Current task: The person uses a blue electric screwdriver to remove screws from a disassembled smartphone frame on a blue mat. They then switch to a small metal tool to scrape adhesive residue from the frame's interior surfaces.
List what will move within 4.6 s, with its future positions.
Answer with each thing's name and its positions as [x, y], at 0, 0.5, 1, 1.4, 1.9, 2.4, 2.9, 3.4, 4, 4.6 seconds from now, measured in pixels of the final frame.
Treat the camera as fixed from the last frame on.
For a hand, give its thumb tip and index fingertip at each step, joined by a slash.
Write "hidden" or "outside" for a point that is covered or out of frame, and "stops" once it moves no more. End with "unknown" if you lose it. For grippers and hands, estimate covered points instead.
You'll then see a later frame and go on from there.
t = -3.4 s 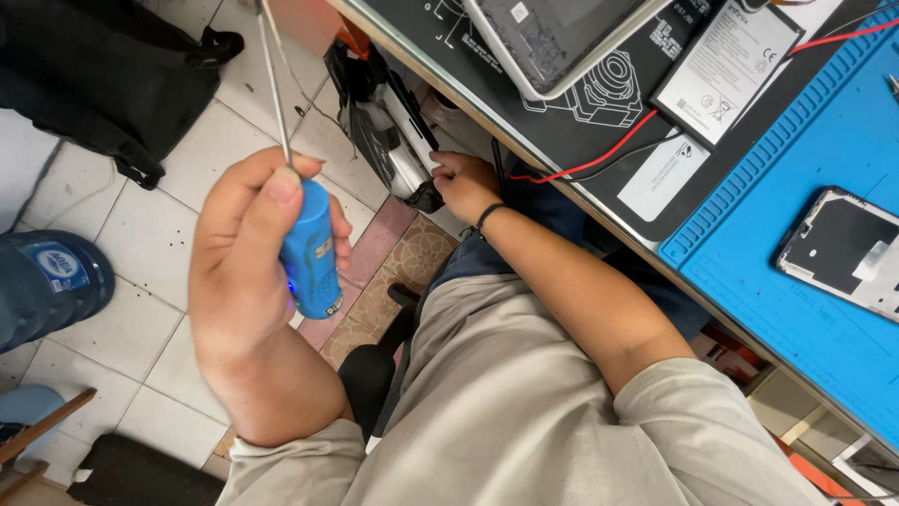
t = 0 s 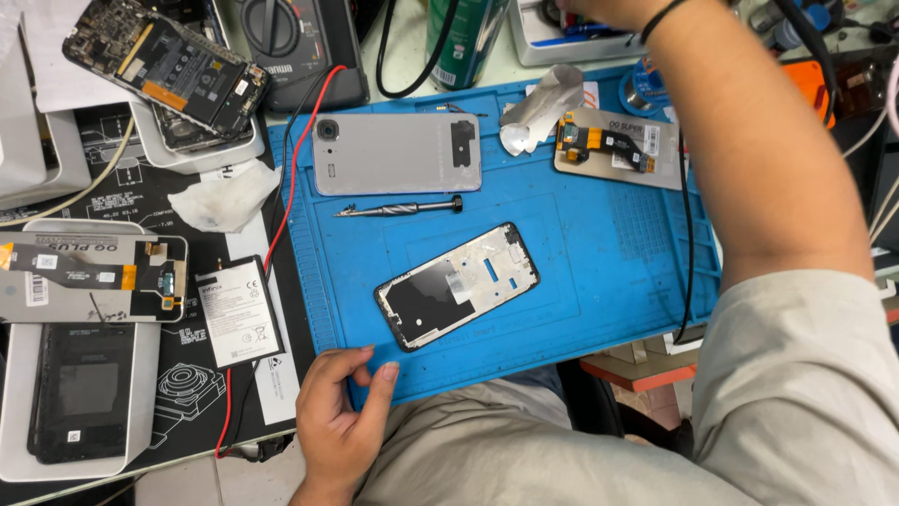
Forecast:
black and silver smartphone frame: [457, 285] [457, 285] [457, 285] [457, 285] [457, 285] [457, 285] [457, 285] [457, 281] [485, 280] [495, 241]
silver metal craft knife: hidden hidden hidden [608, 224] [464, 303] [464, 323] [476, 252] [460, 271] [439, 272] [471, 234]
left hand: [392, 371]/[372, 351] [393, 366]/[372, 349] [382, 361]/[367, 342] [474, 332]/[467, 287] [409, 326]/[408, 317] [412, 338]/[387, 306] [293, 337]/[235, 284] [242, 390]/[212, 318] [382, 366]/[290, 299] [436, 448]/[400, 366]

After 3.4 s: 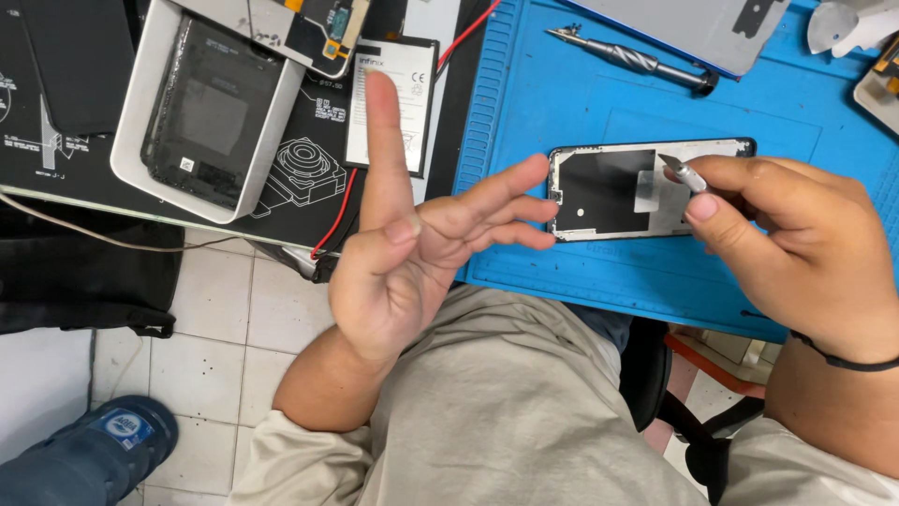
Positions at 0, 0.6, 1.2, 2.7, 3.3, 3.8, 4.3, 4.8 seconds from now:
black and silver smartphone frame: [649, 190] [641, 201] [687, 159] [674, 157] [688, 167] [690, 156] [663, 174] [664, 177]
silver metal craft knife: [694, 180] [649, 169] [723, 136] [705, 130] [707, 135] [700, 123] [665, 151] [663, 146]
left hand: [402, 214]/[371, 99] [541, 254]/[479, 119] [532, 358]/[536, 259] [590, 424]/[653, 301] [482, 375]/[486, 363] [238, 210]/[239, 215] [248, 213]/[242, 205] [429, 403]/[455, 343]
right hand: [692, 202]/[684, 178] [623, 267]/[631, 142] [656, 228]/[710, 106] [647, 212]/[688, 100] [649, 223]/[689, 116] [649, 214]/[683, 113] [637, 228]/[648, 119] [669, 160]/[669, 134]

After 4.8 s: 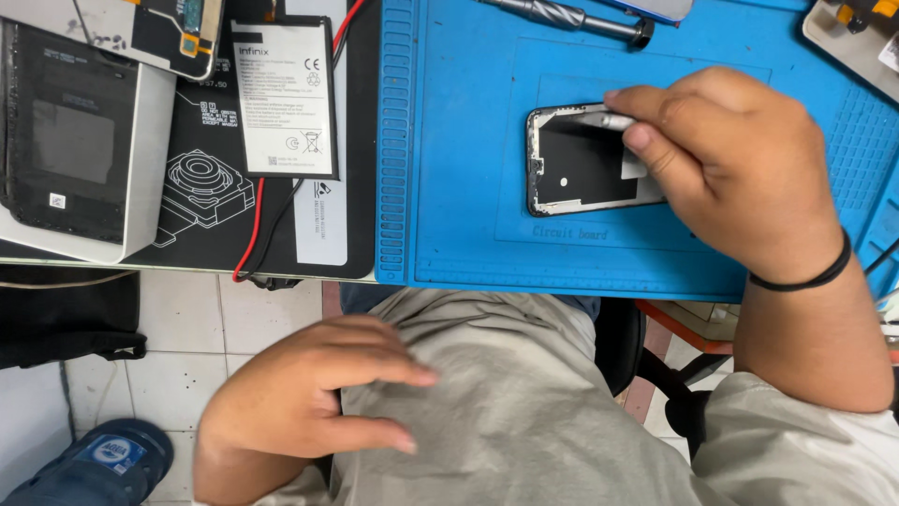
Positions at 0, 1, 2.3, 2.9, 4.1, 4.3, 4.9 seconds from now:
black and silver smartphone frame: [625, 159] [657, 135] [667, 139] [669, 139] [669, 141] stops
silver metal craft knife: [621, 124] [664, 151] [672, 205] [661, 192] [672, 197] [673, 198] [664, 217]
left hand: [399, 428]/[420, 361] [573, 232]/[533, 46] [564, 224]/[547, 52] [566, 229]/[544, 61] [562, 221]/[548, 52] [558, 223]/[544, 62] [559, 219]/[551, 55]
right hand: [629, 139]/[626, 110] [581, 128]/[612, 137] [597, 175]/[615, 179] [583, 158]/[601, 163] [581, 175]/[608, 190] [580, 176]/[610, 192] [584, 193]/[605, 200]

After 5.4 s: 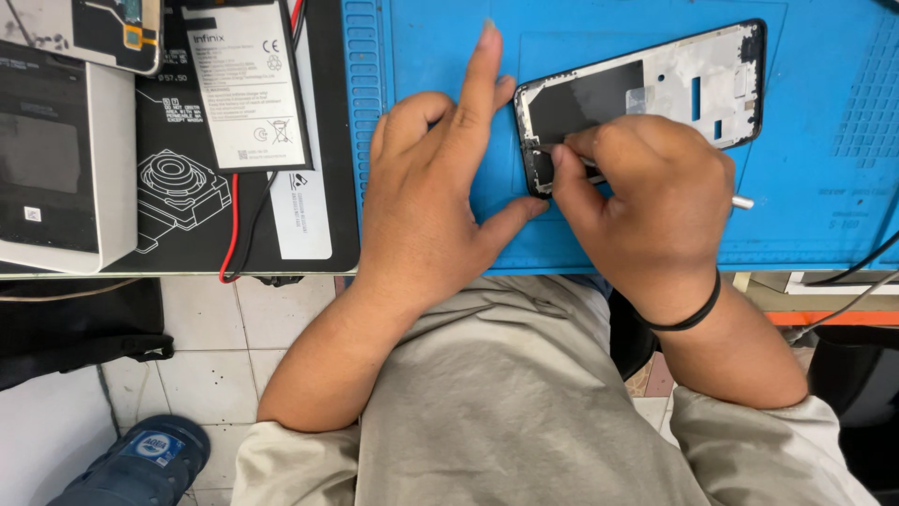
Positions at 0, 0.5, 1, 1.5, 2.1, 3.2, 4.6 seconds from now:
black and silver smartphone frame: [641, 105] [637, 102] [632, 123] [637, 121] [636, 117] [658, 112] [658, 101]
silver metal craft knife: [641, 174] [641, 175] [631, 230] [647, 196] [651, 194] [658, 182] [650, 171]
left hand: [535, 212]/[488, 44] [545, 244]/[526, 152] [527, 238]/[514, 236] [477, 200]/[456, 200] [552, 267]/[527, 188] [539, 213]/[501, 56] [549, 184]/[534, 15]
right hand: [558, 150]/[576, 151] [550, 156]/[570, 150] [552, 223]/[568, 212] [560, 189]/[576, 178] [557, 191]/[570, 179] [558, 177]/[580, 169] [554, 147]/[579, 147]

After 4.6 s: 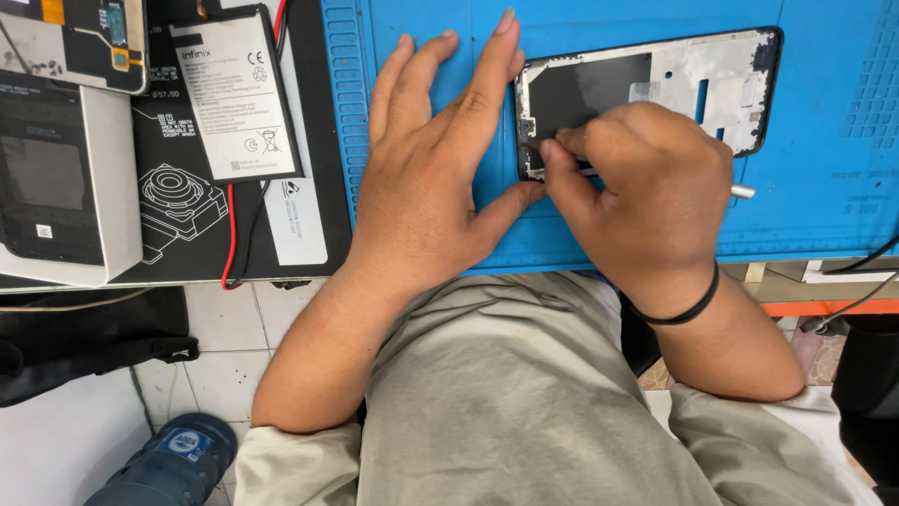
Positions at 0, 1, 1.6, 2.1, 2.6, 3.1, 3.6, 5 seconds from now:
silver metal craft knife: [643, 169] [644, 169] [637, 169] [616, 162] [631, 174] [626, 165] [622, 150] [650, 186]
left hand: [541, 184]/[510, 18] [539, 213]/[530, 135] [525, 202]/[502, 140] [536, 209]/[514, 128] [538, 210]/[523, 152] [520, 177]/[499, 148] [529, 145]/[526, 133] [531, 192]/[518, 33]
right hand: [545, 147]/[569, 146] [552, 144]/[574, 146] [555, 144]/[577, 145] [558, 143]/[585, 148] [547, 151]/[572, 153] [574, 152]/[599, 153] [583, 125]/[604, 140] [544, 166]/[570, 166]

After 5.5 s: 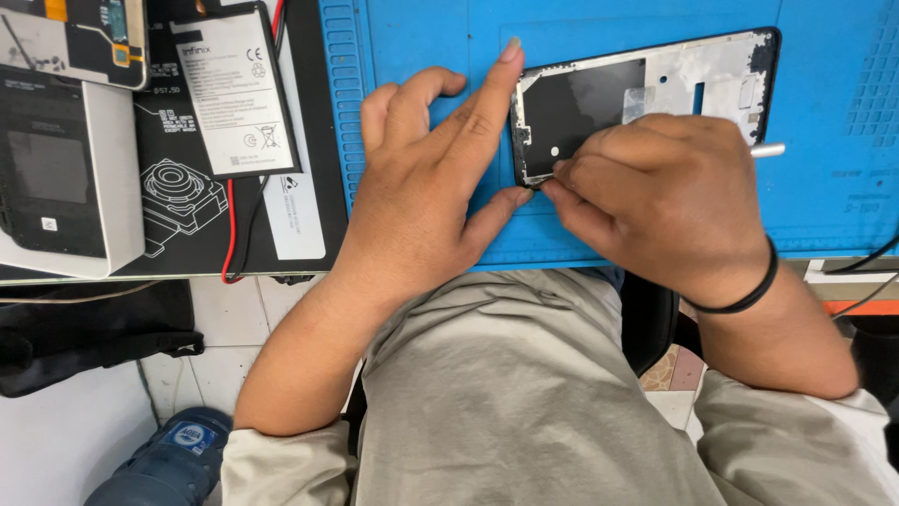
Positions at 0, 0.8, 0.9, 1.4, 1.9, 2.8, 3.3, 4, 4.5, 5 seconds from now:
black and silver smartphone frame: [645, 105] [670, 133] [666, 143] [642, 165] [631, 179] [647, 159] [648, 159] [641, 164] [636, 166] [634, 169]
silver metal craft knife: [657, 164] [797, 138] [775, 159] [792, 140] [707, 112] [709, 123] [715, 114] [725, 106] [736, 101] [731, 124]
left hand: [530, 192]/[521, 46] [382, 159]/[369, 127] [412, 159]/[406, 131] [474, 145]/[428, 78] [615, 167]/outside [613, 161]/outside [615, 156]/[544, 2] [612, 167]/[581, 72] [613, 166]/[578, 76] [601, 168]/[575, 77]
right hand: [554, 184]/[582, 185] [617, 185]/[711, 77] [610, 180]/[719, 97] [650, 166]/[697, 71] [618, 78]/[648, 80] [615, 82]/[644, 106] [614, 81]/[644, 97] [606, 86]/[640, 99] [616, 91]/[647, 97] [613, 105]/[641, 112]

